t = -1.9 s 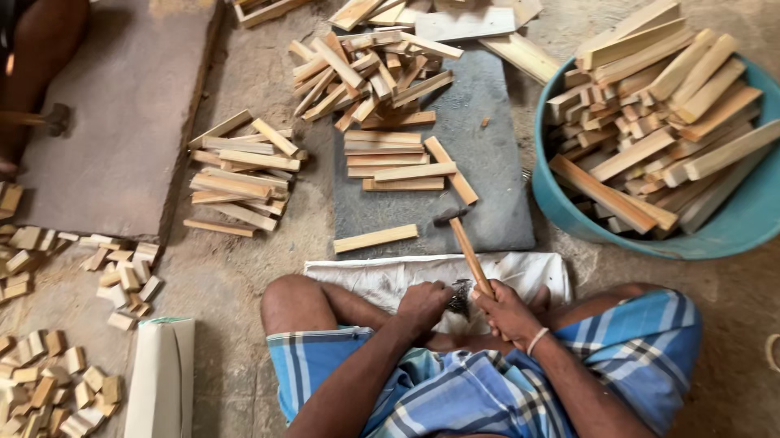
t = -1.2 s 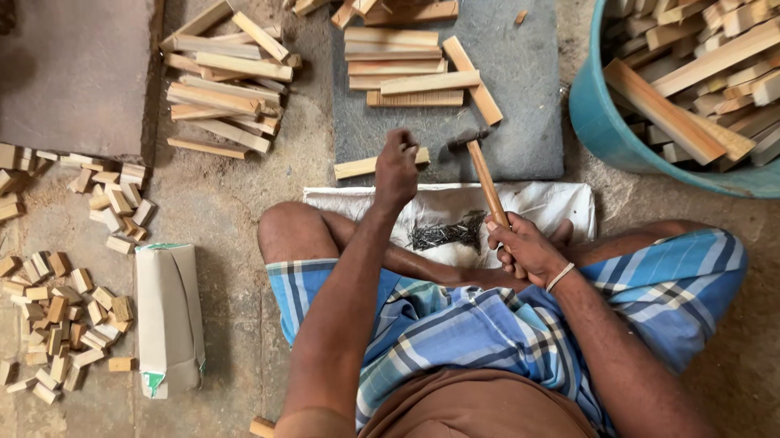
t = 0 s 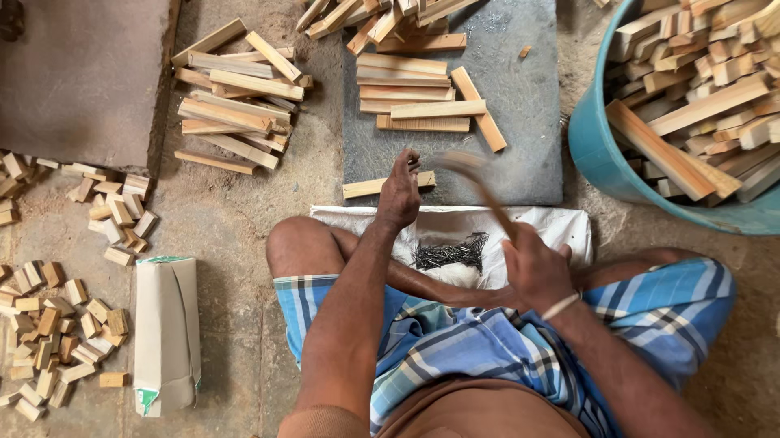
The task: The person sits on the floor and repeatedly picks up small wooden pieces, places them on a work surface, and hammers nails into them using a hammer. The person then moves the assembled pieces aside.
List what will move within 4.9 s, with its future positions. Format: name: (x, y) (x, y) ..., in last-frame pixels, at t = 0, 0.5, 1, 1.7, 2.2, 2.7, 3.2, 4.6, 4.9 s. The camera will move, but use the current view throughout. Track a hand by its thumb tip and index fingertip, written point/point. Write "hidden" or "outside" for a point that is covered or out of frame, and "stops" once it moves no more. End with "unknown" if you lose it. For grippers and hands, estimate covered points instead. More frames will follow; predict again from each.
hammer with wooden handle: (490, 202) (520, 222) (515, 217) (515, 206) (488, 206) (494, 203) (487, 211) (468, 215) (494, 220)
pale wooden slat: (388, 185) (286, 152) (261, 150) stops
pale wooden slat with orange side: (439, 109) (439, 109) (439, 111) (408, 173) (395, 177) (395, 177) (381, 183) stops
left hand: (411, 174)/(413, 151) (341, 155)/(344, 129) (406, 137)/(412, 125) (405, 190)/(414, 176) (463, 260)/(470, 252) (449, 226)/(461, 195) (397, 181)/(399, 169) (424, 194)/(417, 167) (428, 184)/(428, 164)
right hand: (504, 239)/(516, 218) (523, 270)/(530, 281) (518, 268)/(526, 281) (514, 252)/(517, 258) (498, 247)/(505, 262) (500, 241)/(505, 254) (488, 250)/(491, 261) (493, 259)/(505, 246) (500, 266)/(507, 276)

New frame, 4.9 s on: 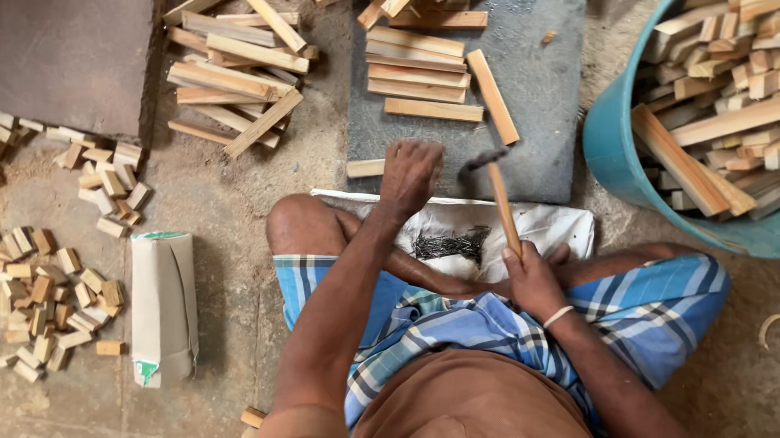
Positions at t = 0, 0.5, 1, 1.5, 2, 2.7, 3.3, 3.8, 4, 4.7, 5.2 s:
hammer with wooden handle: (502, 203) (507, 205) (491, 203) (498, 201) (498, 203) (535, 185) (523, 209) (527, 215) (526, 214) (491, 204) (504, 202)
pale wooden slat with orange side: (392, 167) (411, 168) (396, 170) (396, 170) (391, 172) (391, 170) (320, 135) (242, 65) stops
pale wooden slat: (433, 109) (433, 109) (433, 109) (433, 109) (433, 109) (433, 109) (433, 109) (444, 126) (435, 155) (391, 162) (391, 162)
left hand: (439, 163)/(441, 143) (408, 178)/(396, 163) (451, 238)/(456, 234) (425, 177)/(427, 163) (435, 167)/(433, 154) (437, 182)/(426, 139) (360, 141)/(376, 117) (421, 139)/(427, 123) (406, 156)/(413, 153) (463, 242)/(471, 236) (439, 182)/(433, 168)
right hand: (505, 249)/(511, 259) (506, 245)/(508, 259) (493, 245)/(497, 257) (499, 244)/(501, 257) (499, 243)/(501, 258) (534, 251)/(543, 235) (526, 260)/(529, 269) (520, 258)/(526, 272) (520, 256)/(524, 267) (497, 247)/(499, 259) (508, 248)/(498, 247)

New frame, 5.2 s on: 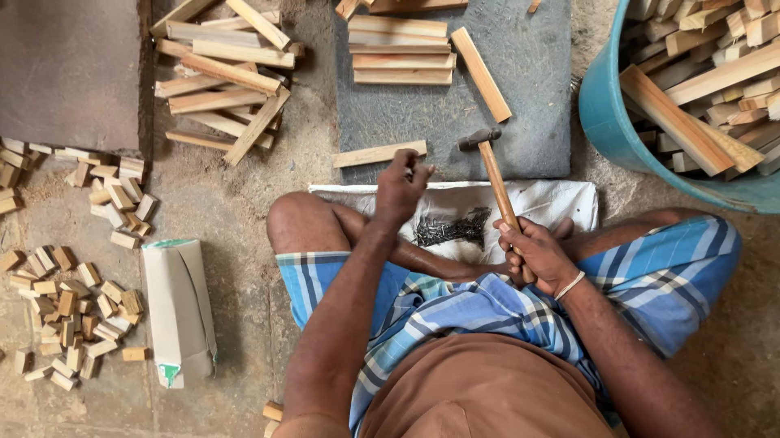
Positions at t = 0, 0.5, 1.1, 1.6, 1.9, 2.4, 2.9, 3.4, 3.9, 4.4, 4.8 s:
hammer with wooden handle: (497, 183) (496, 184) (482, 166) (479, 162) (515, 185) (483, 182) (499, 184) (496, 181) (492, 173) (526, 174) (475, 167)
pale wooden slat: (379, 153) (378, 156) (379, 156) (380, 155) (388, 123) (387, 157) stops
left hand: (430, 169)/(423, 155) (424, 146)/(418, 131) (424, 151)/(420, 129) (423, 157)/(416, 123) (410, 118)/(399, 106) (449, 208)/(465, 196) (457, 231)/(467, 221) (426, 162)/(428, 148) (432, 153)/(426, 130) (422, 153)/(418, 123) (424, 151)/(425, 125)
right hand: (504, 229)/(495, 229) (499, 225)/(499, 239) (502, 216)/(514, 204) (498, 211)/(509, 200) (521, 229)/(523, 240) (498, 224)/(500, 237) (500, 229)/(504, 240) (507, 228)/(499, 231) (506, 227)/(516, 220) (526, 228)/(535, 213) (501, 222)/(506, 216)

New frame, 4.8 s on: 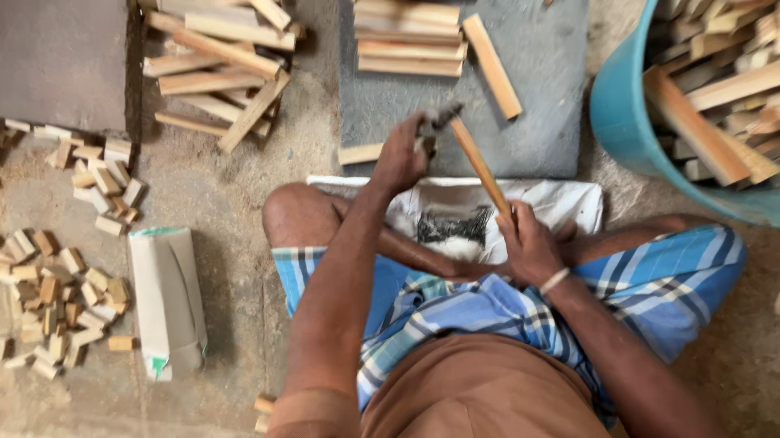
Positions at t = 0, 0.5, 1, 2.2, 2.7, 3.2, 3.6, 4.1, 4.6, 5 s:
hammer with wooden handle: (478, 162) (505, 208) (505, 208) (491, 188) (490, 171) (538, 183) (511, 182) (512, 168) (490, 169) (498, 175)
pale wooden slat: (386, 151) (205, 70) stops
orange-tinted wooden slat: (492, 67) (494, 69) (439, 103) (383, 141) (384, 145) (385, 145) (389, 137) (408, 134) (393, 138) (393, 138)
left hand: (426, 144)/(428, 116) (400, 167)/(395, 147) (464, 217)/(466, 214) (416, 139)/(422, 120) (435, 144)/(429, 124) (418, 143)/(413, 107) (430, 128)/(433, 115) (400, 148)/(373, 125) (449, 214)/(454, 211) (407, 144)/(413, 137)
right hand: (502, 220)/(507, 214) (501, 119)/(514, 95) (467, 144)/(463, 133) (498, 229)/(491, 222) (503, 220)/(514, 204) (510, 221)/(520, 203) (510, 225)/(514, 226) (510, 211)/(510, 219) (489, 208)/(487, 213) (495, 216)/(494, 224)

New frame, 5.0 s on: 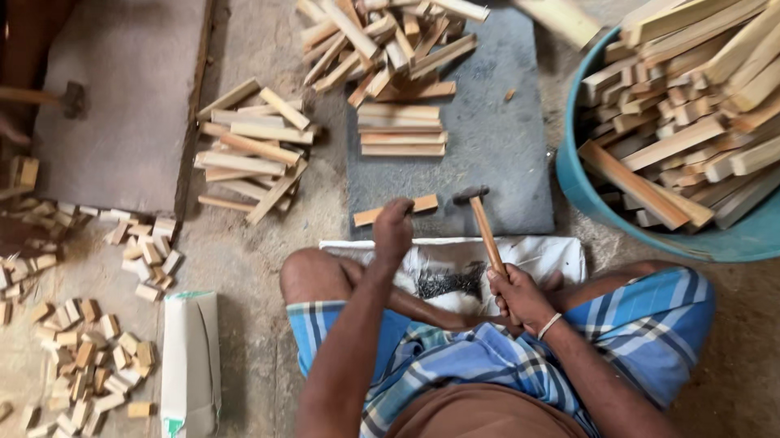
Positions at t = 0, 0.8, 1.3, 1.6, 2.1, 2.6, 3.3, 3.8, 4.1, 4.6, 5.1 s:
hammer with wooden handle: (487, 236) (477, 226) (494, 229) (493, 230) (527, 232) (524, 236) (471, 236) (494, 234) (492, 234) (495, 237) (484, 226)
orange-tinted wooden slat: (395, 211) (393, 214) (395, 215) (388, 216) (258, 201) stops
pale wooden slat: (400, 129) (400, 129) (400, 129) (400, 129) (403, 133) (424, 176) (387, 209) stops
left hand: (407, 213)/(411, 208) (436, 208)/(428, 190) (435, 215)/(418, 181) (422, 212)/(428, 193) (403, 141)/(394, 116) (408, 180)/(410, 178) (461, 282)/(466, 277) (470, 282)/(465, 275) (439, 256)/(445, 243) (414, 205)/(413, 190) (423, 205)/(418, 191)
right hand: (490, 273)/(491, 282) (494, 265)/(506, 251) (497, 266)/(510, 250) (506, 273)/(511, 278) (553, 283)/(547, 247) (546, 284)/(542, 249) (475, 276)/(475, 268) (493, 277)/(495, 269) (492, 275)/(491, 267) (496, 274)/(490, 270) (492, 270)/(499, 263)

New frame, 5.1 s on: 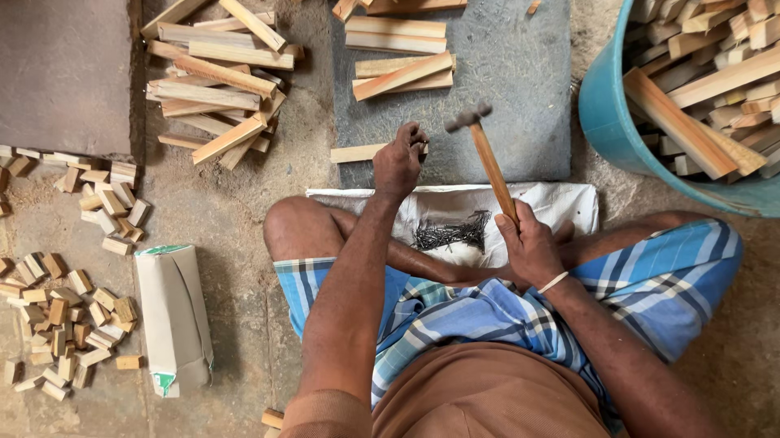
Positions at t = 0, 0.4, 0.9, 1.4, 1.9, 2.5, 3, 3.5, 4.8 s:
hammer with wooden handle: (491, 168) (483, 170) (482, 167) (515, 180) (488, 185) (496, 185) (495, 182) (488, 175) (540, 181)
pale wooden slat: (378, 152) (378, 152) (379, 151) (400, 155) (385, 159) (385, 159) (383, 163) (383, 163) (218, 114)
orange-streaked wooden slat: (403, 77) (403, 77) (403, 77) (403, 77) (403, 77) (403, 77) (403, 77) (403, 77) (430, 90)
left hand: (421, 143)/(416, 126) (418, 146)/(415, 126) (419, 149)/(417, 128) (368, 154)/(345, 143) (459, 232)/(466, 225) (409, 153)/(414, 148) (431, 152)/(427, 132) (430, 156)/(423, 132) (404, 104)/(417, 111)
right hand: (498, 217)/(504, 209) (501, 217)/(511, 202) (498, 213)/(509, 210) (512, 221)/(515, 234) (496, 230)/(501, 241) (493, 229)/(497, 238) (498, 224)/(503, 234) (506, 224)/(516, 219) (566, 227)/(563, 188)

